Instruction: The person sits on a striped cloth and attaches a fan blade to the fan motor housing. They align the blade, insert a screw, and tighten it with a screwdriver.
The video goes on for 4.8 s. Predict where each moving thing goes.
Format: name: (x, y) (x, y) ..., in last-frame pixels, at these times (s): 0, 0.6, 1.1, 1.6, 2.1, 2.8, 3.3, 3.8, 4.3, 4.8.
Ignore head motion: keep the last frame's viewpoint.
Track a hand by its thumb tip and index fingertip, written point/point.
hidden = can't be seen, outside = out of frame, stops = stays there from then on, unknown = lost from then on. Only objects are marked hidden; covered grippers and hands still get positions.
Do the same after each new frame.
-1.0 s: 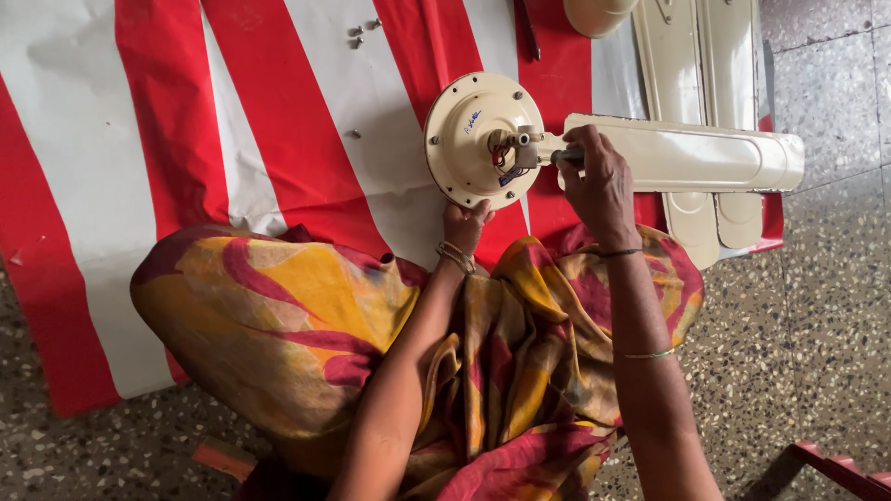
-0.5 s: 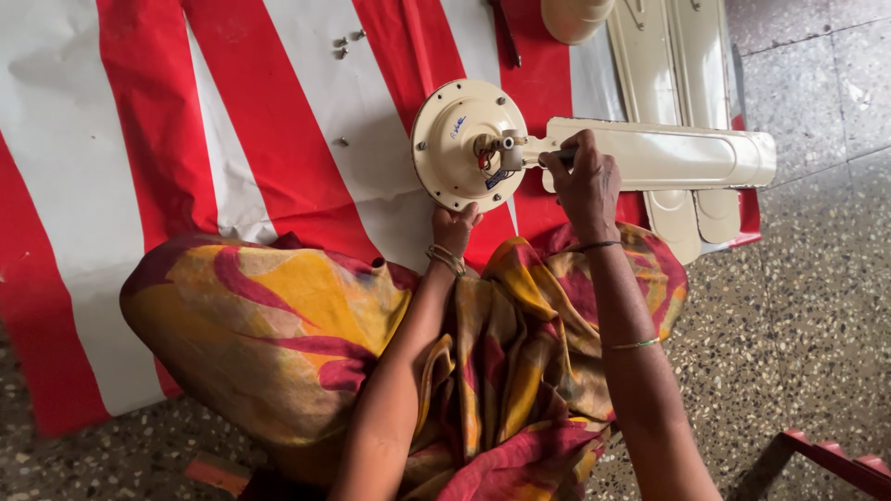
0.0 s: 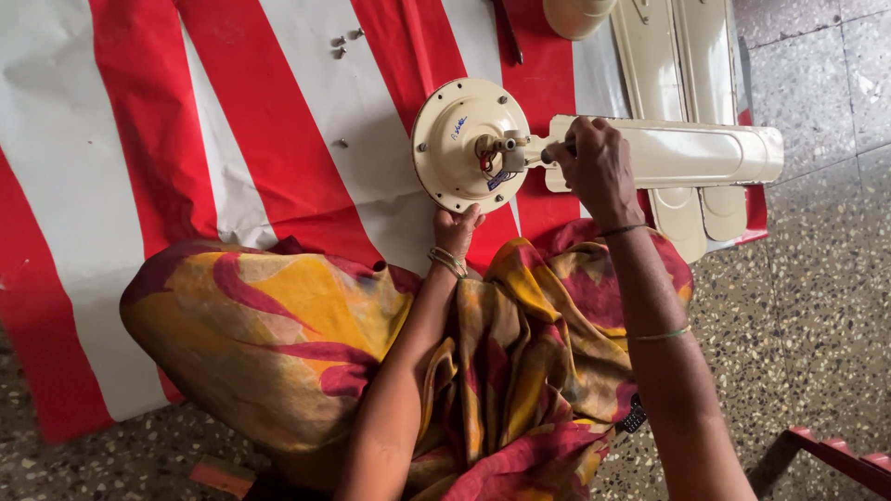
round cream fan motor housing: (471, 146) (470, 148) (470, 146) (470, 150) (470, 149) (469, 149) (469, 147) (467, 148) (464, 143) (475, 178)
cream fan blade: (657, 153) (659, 156) (656, 148) (653, 134) (652, 131) (650, 131) (648, 132) (646, 132) (653, 130) (672, 165)
black-handled screwdriver: (555, 153) (555, 157) (562, 151) (551, 153) (552, 154) (544, 150) (551, 148) (552, 155) (568, 164) (597, 244)
left hand: (476, 205)/(466, 190) (476, 206)/(465, 190) (477, 207)/(466, 187) (481, 210)/(469, 189) (482, 210)/(478, 195) (480, 210)/(476, 196) (480, 208)/(476, 194) (478, 207)/(468, 189) (468, 210)/(472, 211) (430, 221)/(423, 218)
right hand: (551, 148)/(571, 147) (543, 157)/(571, 159) (555, 158)/(575, 138) (549, 136)/(577, 160) (548, 155)/(575, 157) (536, 142)/(559, 162) (554, 154)/(568, 146) (545, 160)/(569, 136) (562, 165)/(581, 159) (625, 209)/(622, 211)

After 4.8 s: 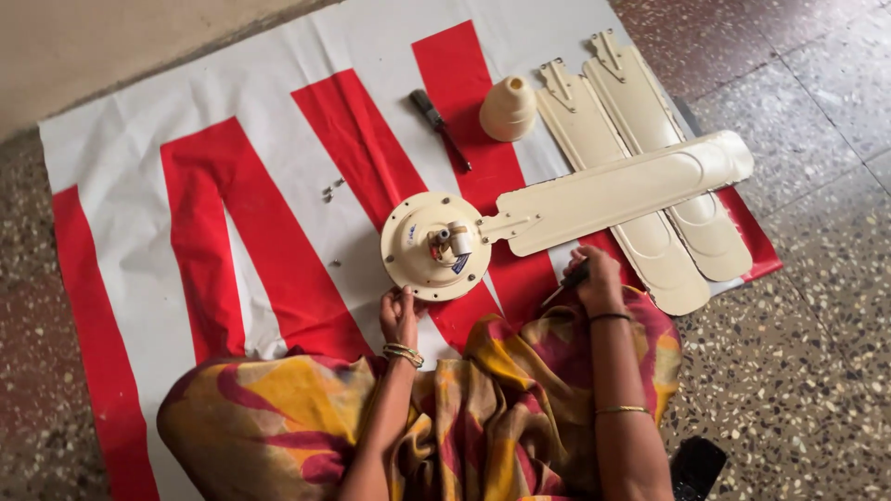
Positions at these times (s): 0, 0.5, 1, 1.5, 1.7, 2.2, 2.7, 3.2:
round cream fan motor housing: (436, 246) (425, 239) (423, 233) (417, 227) (420, 222) stops
cream fan blade: (620, 192) (609, 199) (610, 229) (612, 216) stops
black-handled screwdriver: (569, 280) (547, 278) (520, 297) (508, 232) (499, 219) (490, 215) (481, 224) (483, 229)
left hand: (407, 290)/(407, 289) (399, 279)/(402, 278) (388, 273)/(410, 286) (464, 282)/(461, 272) (477, 255)/(466, 235) (477, 243)/(468, 226) (476, 234)/(473, 224) (470, 234)/(473, 220)
right hand: (583, 241)/(584, 244) (551, 235)/(551, 242) (521, 253)/(509, 266) (498, 209)/(518, 213) (486, 211)/(510, 202) (480, 211)/(500, 203) (487, 232)/(486, 204) (480, 238)/(490, 219)

